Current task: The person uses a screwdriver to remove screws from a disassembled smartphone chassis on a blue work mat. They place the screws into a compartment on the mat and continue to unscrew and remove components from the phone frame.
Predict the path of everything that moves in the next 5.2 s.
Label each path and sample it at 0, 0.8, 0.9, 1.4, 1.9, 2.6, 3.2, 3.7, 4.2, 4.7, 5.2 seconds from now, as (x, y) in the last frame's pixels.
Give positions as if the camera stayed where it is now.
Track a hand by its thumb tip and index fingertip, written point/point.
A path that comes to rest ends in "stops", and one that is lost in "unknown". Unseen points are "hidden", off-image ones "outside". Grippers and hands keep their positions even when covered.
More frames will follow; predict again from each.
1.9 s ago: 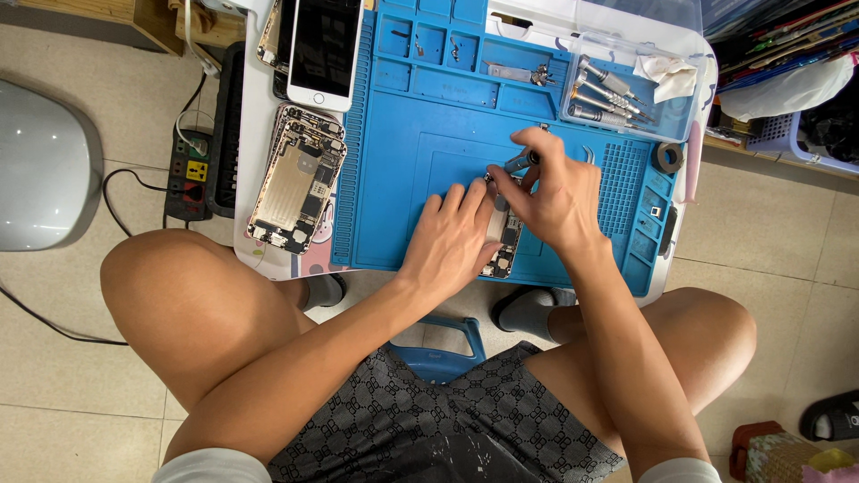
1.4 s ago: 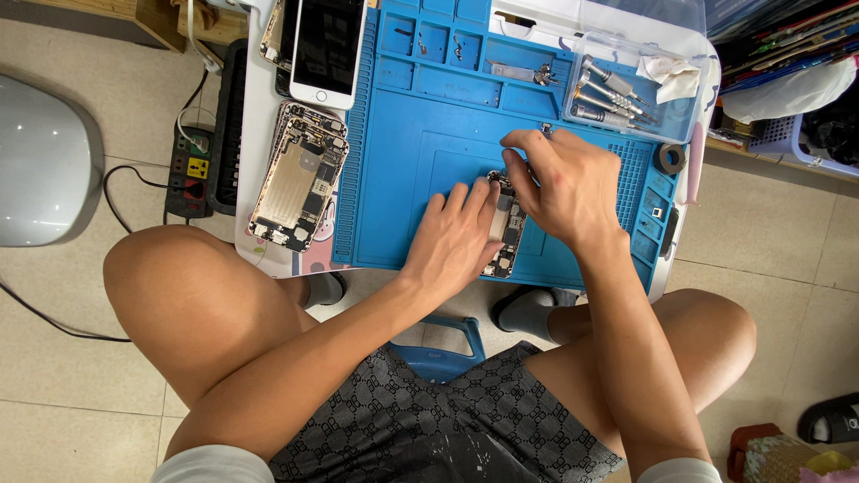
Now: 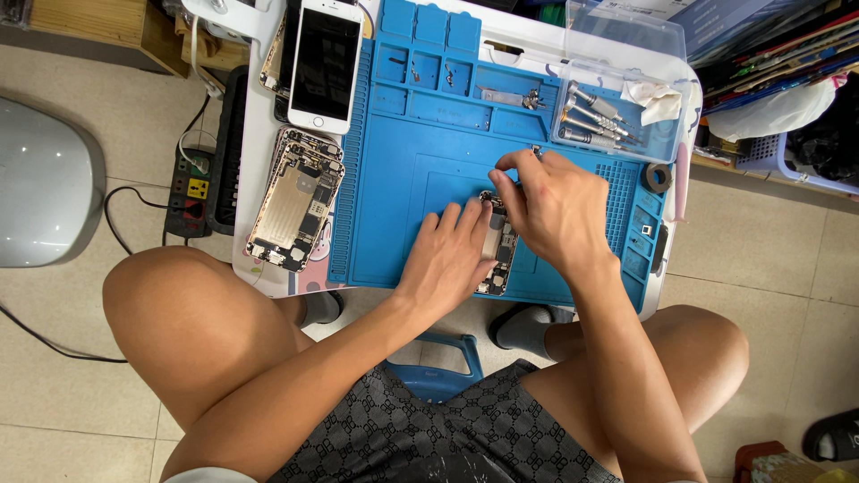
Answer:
blue precision screwdriver: (523, 174) hidden hidden hidden hidden (565, 180) (570, 179) (601, 176) (595, 182) (591, 184) (631, 191)
left hand: (491, 263)/(486, 206) (489, 265)/(490, 215) (490, 264)/(489, 214) (490, 262)/(489, 212) (491, 262)/(494, 214) (491, 263)/(492, 206) (488, 267)/(483, 203) (427, 137)/(421, 132) (381, 100)/(375, 100) (375, 87)/(374, 104) (471, 174)/(473, 197)
right hand: (503, 171)/(507, 169) (501, 170)/(499, 163) (514, 169)/(506, 164) (507, 173)/(500, 162) (501, 170)/(497, 162) (573, 164)/(571, 156) (570, 176)/(570, 173) (622, 169)/(604, 170) (611, 173)/(591, 174) (605, 176)/(585, 175) (621, 181)/(615, 178)

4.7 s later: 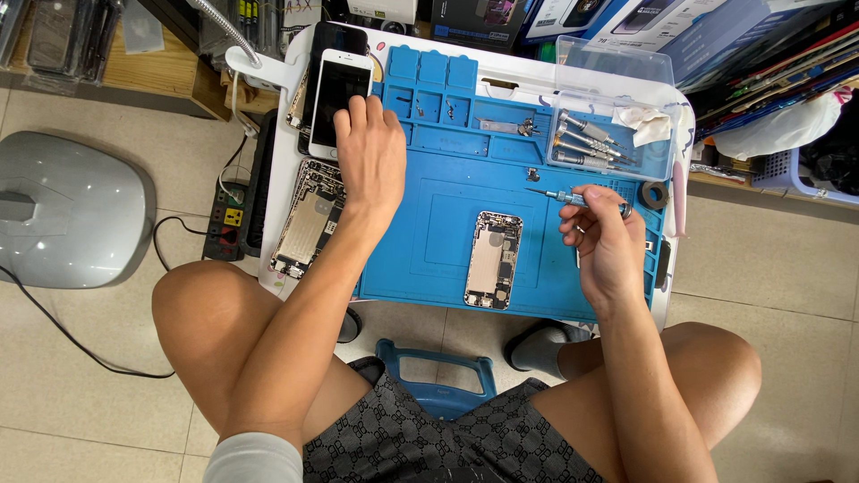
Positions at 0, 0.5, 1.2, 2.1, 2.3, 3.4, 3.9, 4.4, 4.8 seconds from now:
blue precision screwdriver: (580, 200) (616, 204) (573, 243) (567, 246) (562, 247) (563, 243) (566, 237) (535, 205) (527, 200)
left hand: (383, 120)/(383, 135) (467, 193)/(471, 214) (498, 234)/(512, 249) (498, 231)/(509, 243) (497, 230)/(508, 240) (494, 234)/(506, 242) (488, 227)/(504, 239) (485, 271)/(478, 228) (496, 272)/(478, 224)
right hand: (592, 192)/(574, 192) (605, 196)/(602, 194) (541, 232)/(544, 235) (533, 232)/(537, 240) (530, 233)/(533, 242) (526, 234)/(529, 240) (534, 226)/(538, 233) (509, 192)/(508, 209) (506, 190)/(501, 206)

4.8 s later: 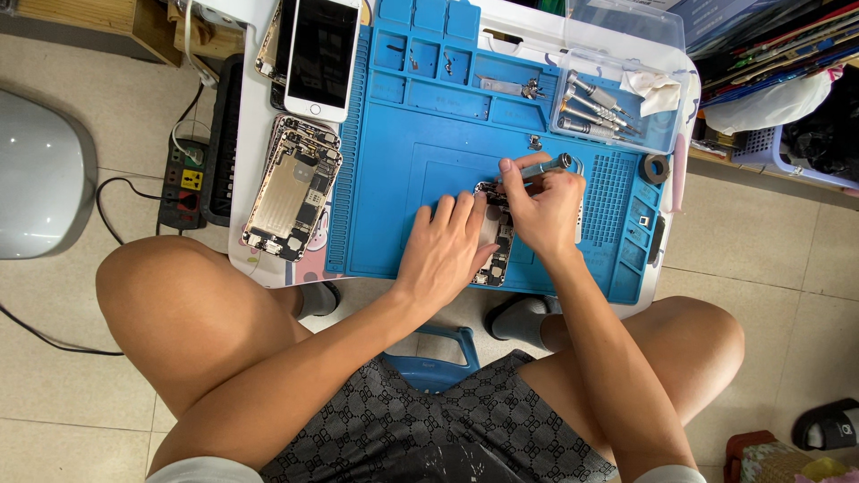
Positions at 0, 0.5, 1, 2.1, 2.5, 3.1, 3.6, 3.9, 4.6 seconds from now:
blue precision screwdriver: (534, 170) (530, 172) (528, 171) (528, 171) (521, 175) (513, 165) (503, 162) (502, 164) (516, 164)
right hand: (512, 159)/(505, 177) (503, 163)/(501, 178) (499, 162)/(499, 180) (499, 162)/(498, 176) (493, 169)/(500, 179) (483, 166)/(488, 169) (502, 152)/(499, 128) (497, 161)/(494, 141) (520, 154)/(520, 140)

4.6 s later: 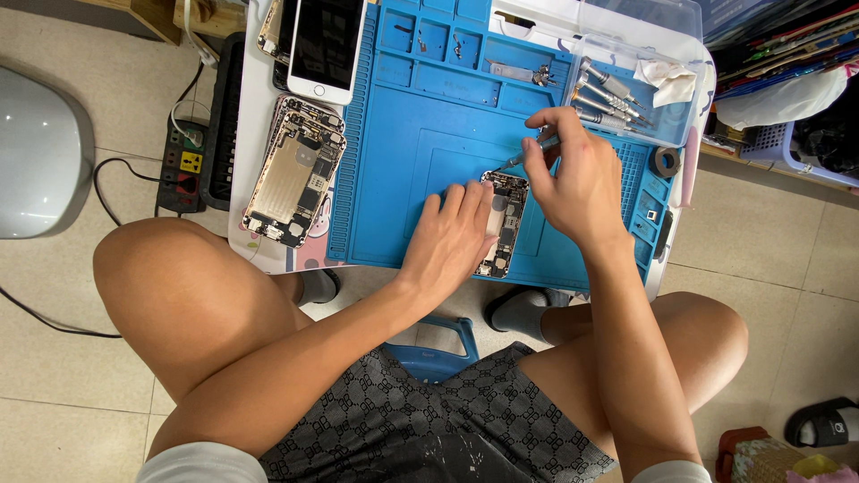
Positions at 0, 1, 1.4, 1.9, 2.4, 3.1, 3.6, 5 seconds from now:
blue precision screwdriver: (526, 152) (516, 165) (519, 163) (523, 161) (526, 159) (529, 165) (528, 168) (595, 171)
right hand: (531, 142)/(532, 127) (506, 160)/(507, 157) (515, 149)/(505, 152) (510, 148)/(505, 148) (520, 145)/(518, 143) (515, 155)/(526, 146) (520, 177)/(519, 161) (583, 162)/(601, 169)

